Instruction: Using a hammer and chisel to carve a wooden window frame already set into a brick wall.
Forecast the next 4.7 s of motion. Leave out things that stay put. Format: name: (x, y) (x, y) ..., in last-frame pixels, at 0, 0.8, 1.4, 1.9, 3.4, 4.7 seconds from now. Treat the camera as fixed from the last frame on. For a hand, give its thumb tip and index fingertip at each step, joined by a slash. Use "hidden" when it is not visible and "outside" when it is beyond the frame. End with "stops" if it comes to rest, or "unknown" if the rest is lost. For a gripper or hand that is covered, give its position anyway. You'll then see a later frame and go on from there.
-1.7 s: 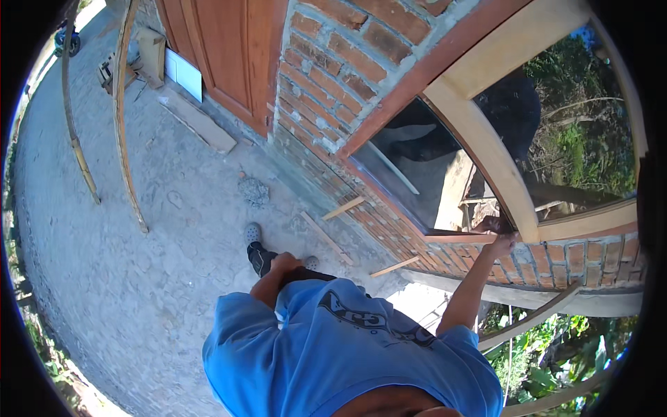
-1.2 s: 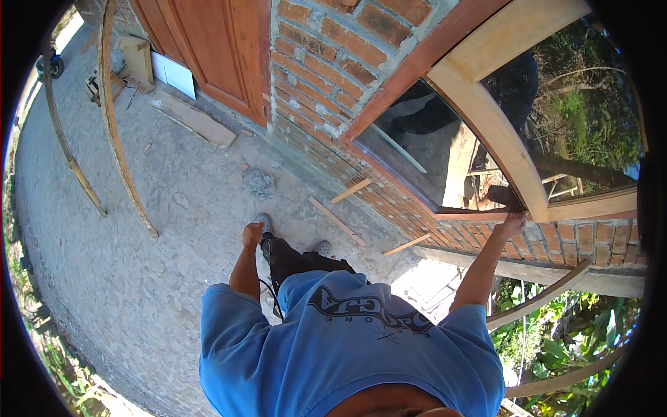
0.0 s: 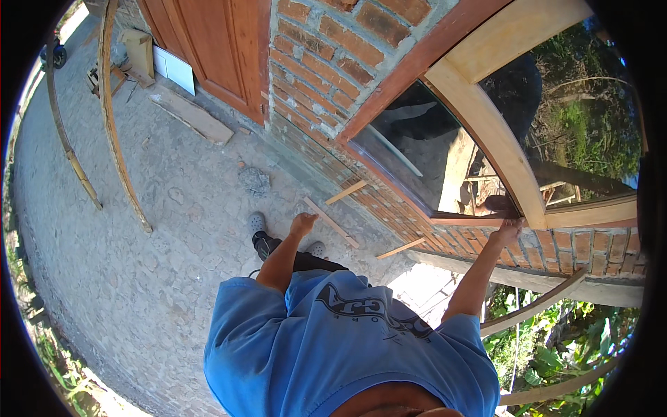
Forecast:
left hand: (317, 215)/(312, 222) (342, 132)/(342, 136) (401, 77)/(401, 77) (419, 82)/(408, 82) (400, 58)/(393, 60) (414, 49)/(398, 33)
right hand: (524, 218)/(519, 218) (520, 220)/(515, 220) (521, 218)/(516, 219) (523, 219)/(517, 220) (361, 251)/(363, 251) (266, 283)/(270, 286)

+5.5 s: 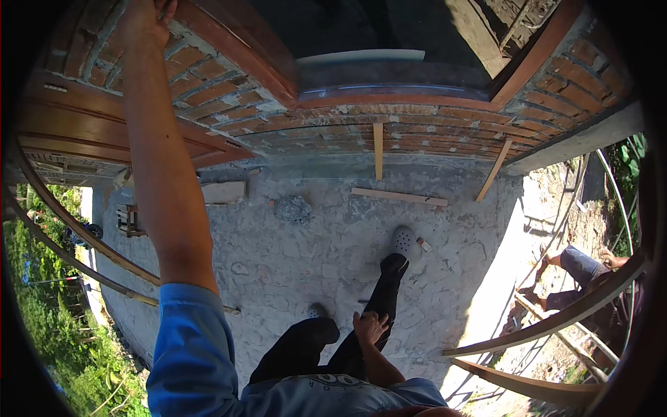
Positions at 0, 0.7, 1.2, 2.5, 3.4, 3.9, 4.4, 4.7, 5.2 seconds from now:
rectangular glass pane: (365, 21) outside outside (425, 21) (403, 11) (389, 5) outside outside outside
left hand: outside outside outside (314, 341)/(304, 342) (315, 338)/(306, 339) (317, 336)/(307, 338) (215, 102)/(224, 99) outside outside
right hand: (356, 316)/(365, 316) (402, 227)/(408, 222) unknown

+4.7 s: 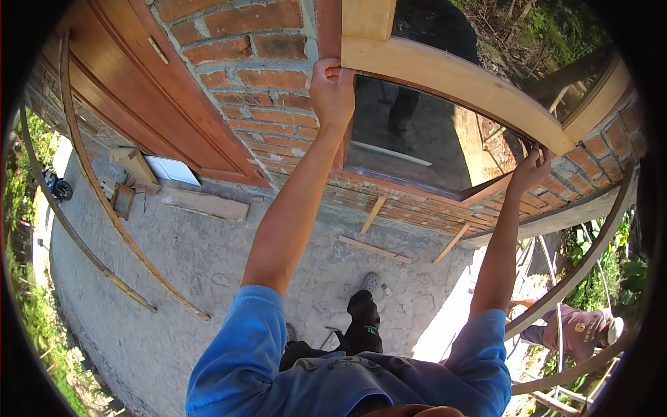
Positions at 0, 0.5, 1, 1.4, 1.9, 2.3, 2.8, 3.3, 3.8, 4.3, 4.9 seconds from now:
rectangular glass pane: (427, 136) (434, 142) (438, 146) (438, 143) (447, 154) (375, 192) (306, 208) (301, 206) (310, 197) stops
left hand: (350, 61)/(342, 64) (346, 72)/(342, 81) (344, 82)/(339, 86) (348, 92)/(343, 95) (338, 105)/(332, 101) (292, 158)/(290, 156) (263, 197)/(262, 196) (264, 193)/(264, 192) (274, 181)/(268, 178) (292, 289)/(288, 294) (208, 347)/(214, 350)
right hand: (537, 146)/(539, 144) (545, 152)/(540, 153) (545, 161)/(540, 154) (545, 160)/(534, 154) (557, 183)/(544, 178) (515, 204)/(505, 201) (397, 213)/(382, 218) (384, 206)/(374, 210) (385, 204)/(379, 204) (324, 270)/(329, 273) (236, 280)/(240, 280)

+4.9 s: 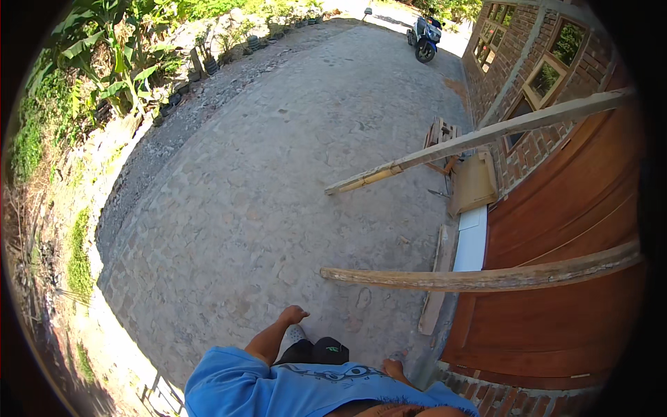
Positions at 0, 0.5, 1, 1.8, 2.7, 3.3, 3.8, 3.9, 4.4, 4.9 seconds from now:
small sledgehammer with wooden handle: (445, 130) (445, 130) (445, 130) (445, 130) (455, 118) (374, 113) (301, 119) (290, 129) (229, 250) (258, 341)
chisel with wooden handle: (438, 193) (438, 193) (438, 193) (438, 193) (451, 164) (370, 108) (313, 117) (304, 132) (320, 250) (394, 300)
left hand: (310, 315)/(303, 314) (270, 243)/(266, 243) (305, 121)/(302, 127) (427, 127)/(425, 123) (455, 120)/(454, 117) (379, 112)/(375, 115) (317, 121)/(322, 126) (308, 144)/(310, 151) (330, 274)/(322, 269) (389, 306)/(382, 296)
right hand: (383, 362)/(381, 363) (353, 233)/(354, 240) (368, 155)/(366, 161) (419, 192)/(417, 198) (443, 162)/(445, 168) (365, 107)/(361, 110) (308, 111)/(308, 115) (296, 121)/(299, 126) (242, 239)/(239, 244) (259, 337)/(253, 338)

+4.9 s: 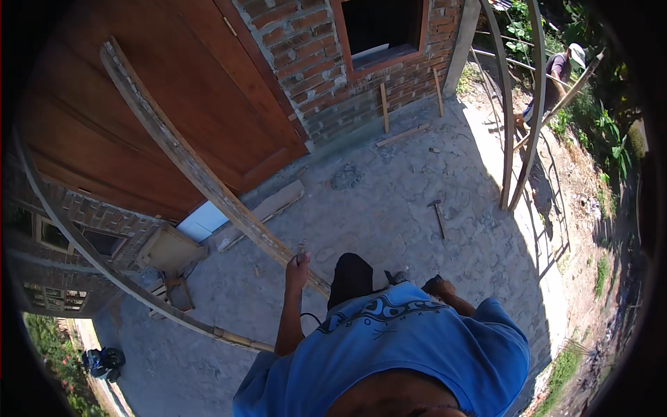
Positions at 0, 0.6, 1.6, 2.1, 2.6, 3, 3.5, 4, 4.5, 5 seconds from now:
small sledgehammer with wooden handle: (432, 285) (404, 236) (377, 182) (372, 164) (402, 117) (400, 110) (397, 114) (381, 115) (366, 103) (368, 107)
chisel with wooden handle: (300, 255) (364, 94) (376, 76) (370, 76) stops
left hand: (308, 253)/(307, 263) (385, 102)/(380, 102) (388, 86)/(385, 83) (383, 86)/(379, 83) (382, 86)/(377, 81) (380, 87)/(376, 81) (374, 90)/(372, 83) (372, 91)/(370, 83) (369, 91)/(368, 83) (374, 87)/(369, 80)
right hand: (429, 289)/(435, 288) (399, 227)/(401, 230) (374, 175)/(375, 178) (370, 157)/(371, 160) (400, 102)/(400, 105) (394, 96)/(395, 98) (394, 100)/(394, 101) (375, 102)/(376, 103) (375, 99)/(375, 100) (366, 98)/(367, 98)

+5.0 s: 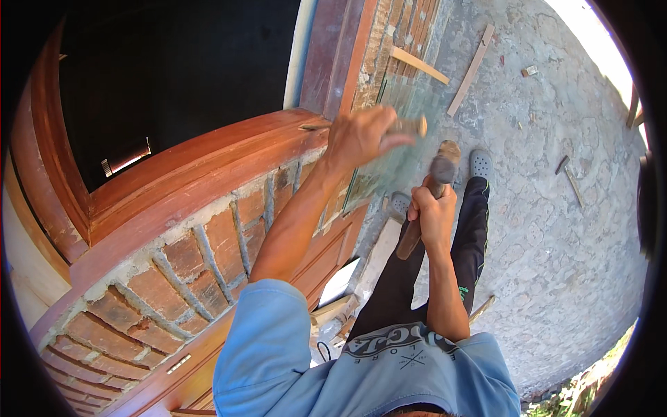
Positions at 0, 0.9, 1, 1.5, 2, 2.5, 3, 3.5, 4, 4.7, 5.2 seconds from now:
small sledgehammer with wooden handle: (432, 193) (500, 181) (435, 155) (447, 162) (469, 198) (430, 183) (476, 211) (507, 205) (431, 183) (461, 216) (486, 209)
chisel with wooden handle: (373, 127) (386, 115) (382, 108) (378, 125) (376, 139) (382, 136) (365, 152) (380, 130) (380, 135) (394, 162) (373, 130)
left hand: (413, 140)/(387, 122) (431, 124)/(404, 109) (425, 115)/(400, 103) (405, 124)/(398, 114) (409, 140)/(392, 135) (412, 137)/(392, 134) (401, 159)/(379, 158) (422, 125)/(401, 129) (415, 131)/(397, 132) (426, 179)/(407, 173) (412, 130)/(391, 127)
right hand: (418, 189)/(422, 191) (479, 164)/(485, 171) (433, 163)/(438, 165) (441, 162)/(445, 164) (458, 189)/(460, 195) (422, 180)/(425, 182) (462, 204)/(466, 210) (501, 187)/(506, 196) (424, 180)/(427, 183) (447, 212)/(454, 217) (473, 200)/(478, 203)

